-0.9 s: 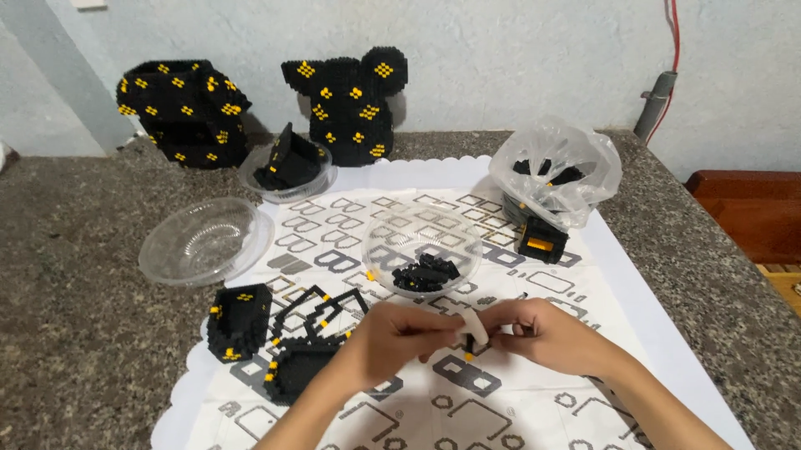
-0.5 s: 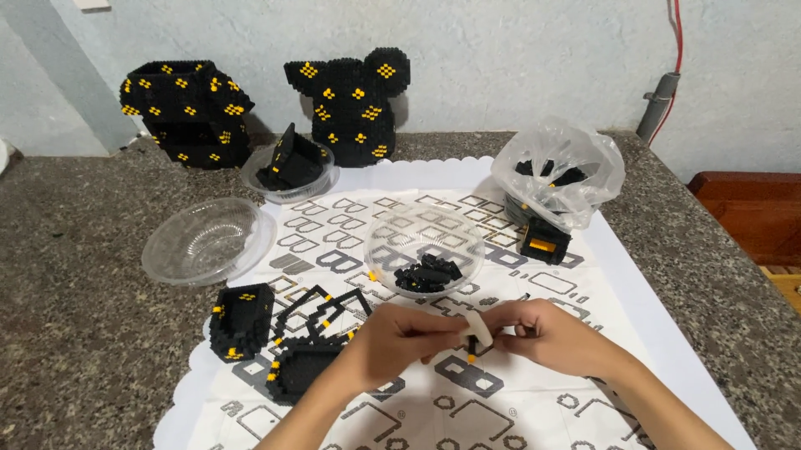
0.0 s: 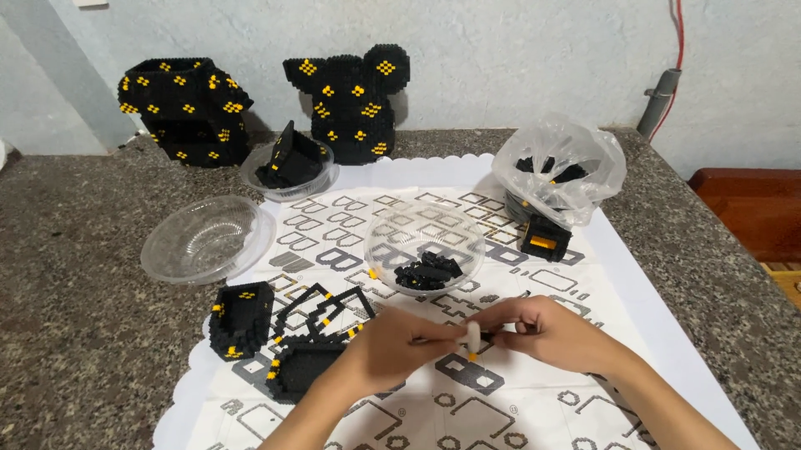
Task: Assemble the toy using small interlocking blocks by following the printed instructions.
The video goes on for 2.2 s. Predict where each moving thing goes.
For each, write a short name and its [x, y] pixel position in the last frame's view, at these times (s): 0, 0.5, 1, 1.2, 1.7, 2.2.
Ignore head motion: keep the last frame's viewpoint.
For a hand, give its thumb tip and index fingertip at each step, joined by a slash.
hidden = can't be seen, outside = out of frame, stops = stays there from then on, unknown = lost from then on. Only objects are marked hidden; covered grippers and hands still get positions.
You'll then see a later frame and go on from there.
small white plastic block hammer: [473, 335] [480, 330] [470, 328] [473, 334] [449, 317] [453, 320]
left hand: [451, 346]/[464, 333] [461, 339]/[473, 320] [456, 336]/[468, 324] [451, 345]/[463, 330] [426, 326]/[442, 312] [441, 334]/[447, 322]

